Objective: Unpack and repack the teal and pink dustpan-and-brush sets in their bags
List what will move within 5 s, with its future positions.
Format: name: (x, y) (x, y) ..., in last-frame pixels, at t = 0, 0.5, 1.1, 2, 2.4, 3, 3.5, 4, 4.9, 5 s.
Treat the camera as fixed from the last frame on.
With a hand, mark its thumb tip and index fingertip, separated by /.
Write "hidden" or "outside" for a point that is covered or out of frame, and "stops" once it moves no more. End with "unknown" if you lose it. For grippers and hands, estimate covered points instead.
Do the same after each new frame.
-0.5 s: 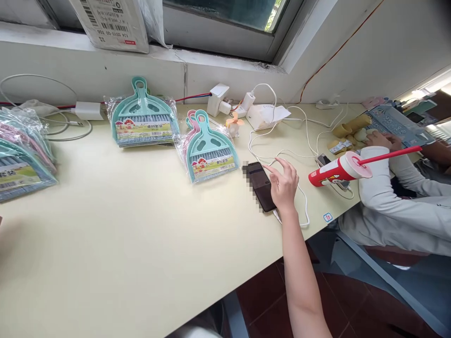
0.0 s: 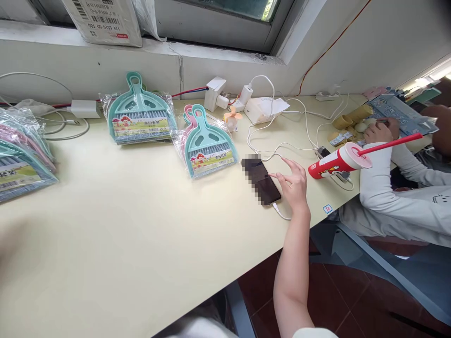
right hand: (277, 173)/(269, 173) (278, 170)/(271, 166) (177, 165)/(162, 157) outside outside (20, 192)/(9, 174) (17, 195)/(8, 177) (32, 199)/(16, 175) (10, 193)/outside (16, 191)/outside

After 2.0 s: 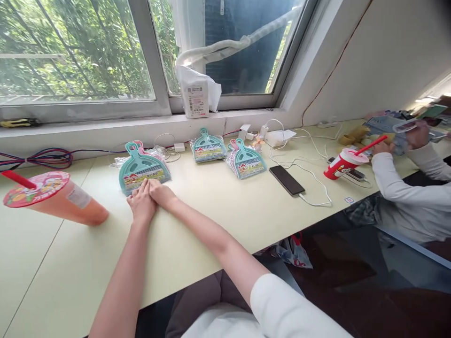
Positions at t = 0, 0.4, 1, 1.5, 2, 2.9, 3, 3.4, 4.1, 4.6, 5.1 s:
left hand: (154, 192)/(151, 181) (155, 192)/(152, 183) (137, 194)/(128, 186) (151, 188)/(152, 178) (130, 193)/(124, 179) (152, 190)/(151, 179) (148, 190)/(146, 180) (146, 185)/(135, 178) (139, 186)/(139, 182) (137, 187)/(134, 185) (159, 192)/(156, 199)
right hand: (154, 188)/(151, 182) (155, 187)/(154, 180) (163, 183)/(157, 176) (161, 185)/(157, 177) (166, 187)/(159, 177) (161, 183)/(157, 169) (163, 182)/(159, 169) (164, 180)/(160, 171) (164, 183)/(158, 179) (221, 165)/(214, 164) (267, 155)/(267, 157)

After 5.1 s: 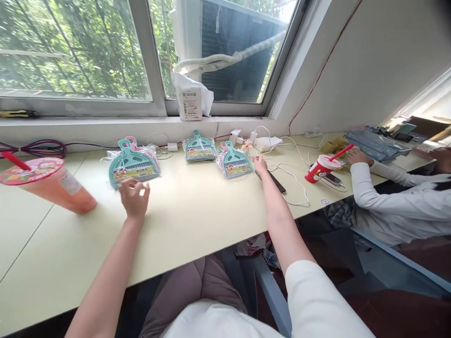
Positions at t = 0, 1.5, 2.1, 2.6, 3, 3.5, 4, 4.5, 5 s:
teal dustpan: (236, 161) (170, 167) (181, 169) (176, 170) (183, 168) (203, 155) (197, 160) (181, 172) (173, 172)
teal hand brush: (236, 161) (169, 166) (181, 168) (176, 170) (183, 167) (203, 154) (197, 158) (181, 171) (175, 174)
colorful paper label card: (238, 169) (175, 179) (189, 183) (186, 184) (191, 179) (207, 173) (202, 184) (192, 201) (195, 211)
clear plastic bag: (235, 164) (170, 173) (181, 176) (172, 175) (131, 171) (139, 172) (126, 183) (132, 206) (132, 206)
left hand: (148, 185)/(144, 192) (162, 180)/(160, 173) (175, 188)/(175, 175) (149, 174)/(156, 173) (119, 185)/(127, 180) (145, 176)/(155, 172) (123, 185)/(146, 180) (172, 179)/(172, 174) (162, 180)/(165, 178)
right hand: (252, 158)/(253, 160) (187, 186)/(185, 184) (194, 180)/(197, 176) (191, 181)/(194, 176) (196, 179)/(197, 174) (211, 175)/(213, 170) (207, 177)/(209, 172) (194, 183)/(196, 177) (197, 188)/(197, 183)

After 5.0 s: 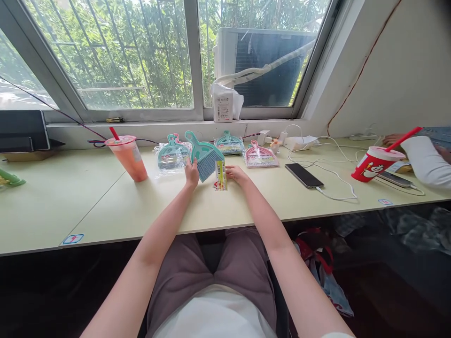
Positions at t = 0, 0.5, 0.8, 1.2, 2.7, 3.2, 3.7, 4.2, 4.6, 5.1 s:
teal dustpan: (205, 156) (210, 154) (213, 153) (217, 159) (202, 171) (206, 172) (210, 173) (216, 173) (219, 177) (219, 177)
teal hand brush: (206, 158) (212, 156) (216, 154) (221, 162) (242, 180) (240, 179) (223, 166) (217, 174) stops
colorful paper label card: (221, 175) (250, 176) stops
right hand: (224, 171)/(224, 167) (234, 168)/(231, 163) (216, 156)/(217, 152) (220, 154)/(224, 157) (245, 169)/(242, 168) (241, 168)/(239, 167) (227, 152)/(227, 151) (221, 161)/(221, 160) (220, 162)/(219, 158) (219, 164)/(219, 160)

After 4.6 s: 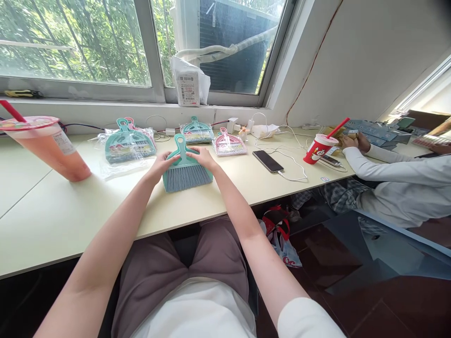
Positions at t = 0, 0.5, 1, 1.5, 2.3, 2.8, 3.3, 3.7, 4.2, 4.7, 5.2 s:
teal dustpan: (185, 169) (185, 170) (184, 171) (184, 171) (184, 171) (171, 151) (157, 148) (157, 149) (160, 151) (162, 152) (164, 153)
teal hand brush: (185, 168) (185, 169) (184, 170) (184, 170) (184, 171) (173, 152) (158, 149) (159, 150) (162, 151) (163, 152) (165, 154)
colorful paper label card: (217, 166) (217, 166) (217, 166) (217, 166) (217, 166) (217, 166) (217, 166) (188, 171) (189, 159) (187, 150) (190, 156)
left hand: (183, 156)/(180, 157) (183, 157)/(183, 156) (183, 159)/(182, 159) (182, 159)/(181, 159) (182, 159)/(181, 158) (169, 154)/(166, 151) (153, 150)/(151, 148) (154, 151)/(152, 149) (157, 152)/(153, 150) (158, 155)/(155, 151) (161, 156)/(157, 152)
right hand: (185, 153)/(184, 148) (184, 155)/(184, 150) (182, 156)/(184, 152) (184, 156)/(185, 153) (183, 155)/(186, 152) (204, 146)/(198, 147) (186, 167)/(185, 162) (190, 167)/(183, 161) (195, 156)/(201, 144) (193, 146)/(198, 140) (192, 148)/(196, 143)

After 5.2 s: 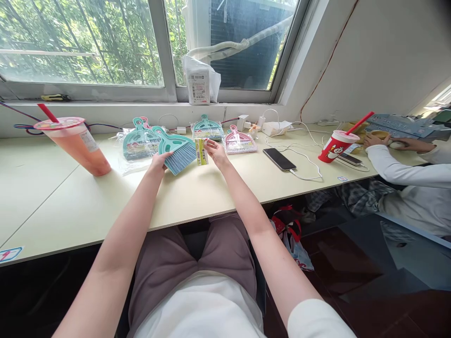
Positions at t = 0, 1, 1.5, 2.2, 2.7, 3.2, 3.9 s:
teal dustpan: (175, 150) (180, 154) (185, 149) (177, 146) stops
colorful paper label card: (201, 152) (191, 149) (193, 146) (194, 138) stops
left hand: (173, 153)/(170, 149) (177, 152)/(176, 151) (185, 150)/(179, 151) (181, 156)/(174, 149) stops
right hand: (203, 145)/(206, 140) (188, 152)/(184, 153) (180, 155)/(177, 156) (187, 148)/(180, 151) stops

